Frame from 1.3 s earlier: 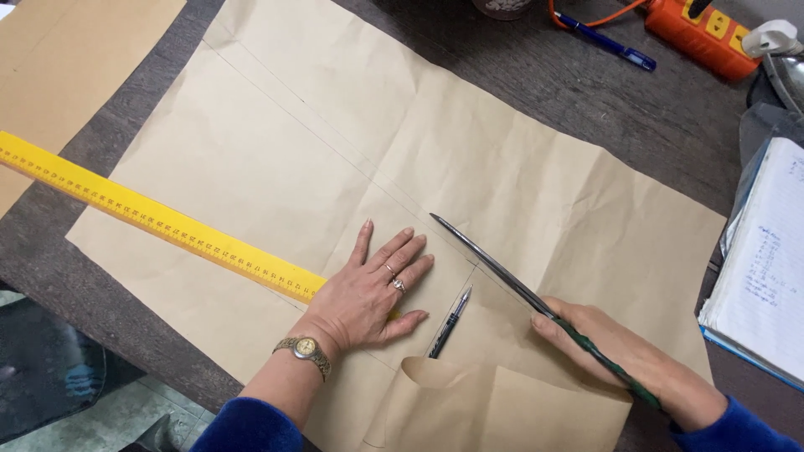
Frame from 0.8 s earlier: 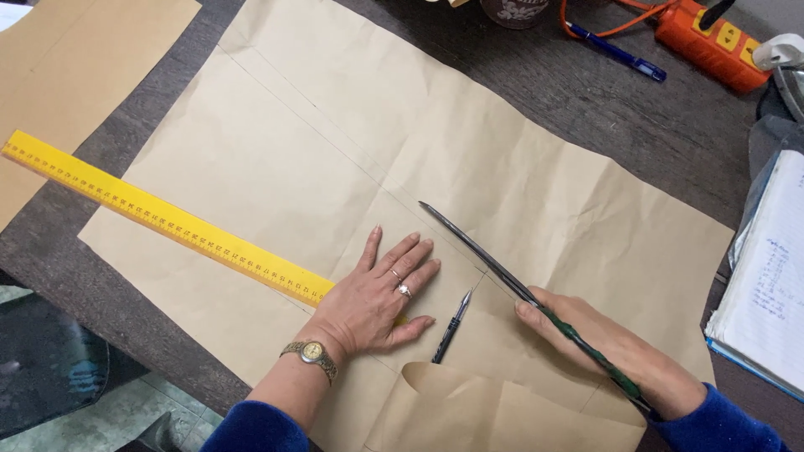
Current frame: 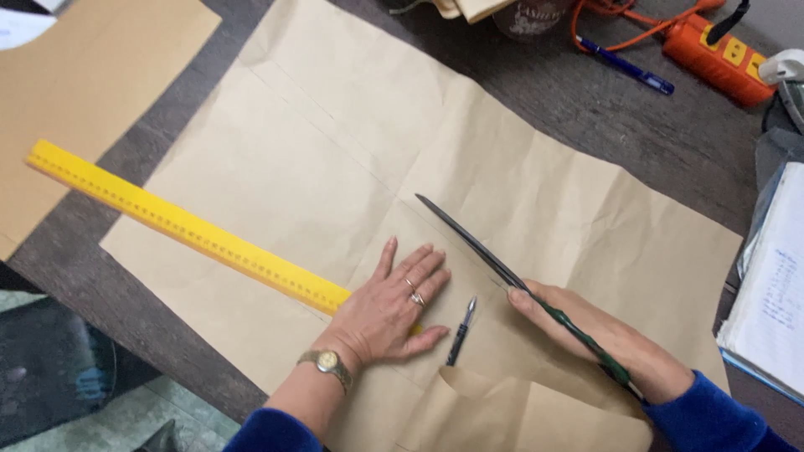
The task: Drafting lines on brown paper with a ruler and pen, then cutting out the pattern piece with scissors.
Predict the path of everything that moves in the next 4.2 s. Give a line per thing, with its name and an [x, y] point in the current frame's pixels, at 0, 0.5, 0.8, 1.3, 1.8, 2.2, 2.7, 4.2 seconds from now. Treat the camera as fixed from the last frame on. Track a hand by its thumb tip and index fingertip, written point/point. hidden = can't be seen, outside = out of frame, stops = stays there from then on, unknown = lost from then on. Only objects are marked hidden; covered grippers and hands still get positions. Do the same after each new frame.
large green-handled scissors: [524, 290] [523, 289] [510, 276] [501, 270] [477, 249] [472, 246] [457, 232] [415, 188]
left hand: [446, 332]/[449, 272] [375, 227]/[385, 189] [369, 229]/[384, 189] [367, 227]/[382, 187] [366, 227]/[369, 173] [365, 225]/[367, 171] [365, 225]/[359, 174] [304, 142]/[307, 98]
right hand: [509, 280]/[499, 309] [513, 293]/[529, 316] [501, 285]/[518, 311] [489, 275]/[511, 301] [466, 255]/[489, 278] [460, 249]/[481, 276] [443, 222]/[449, 260] [400, 192]/[428, 215]

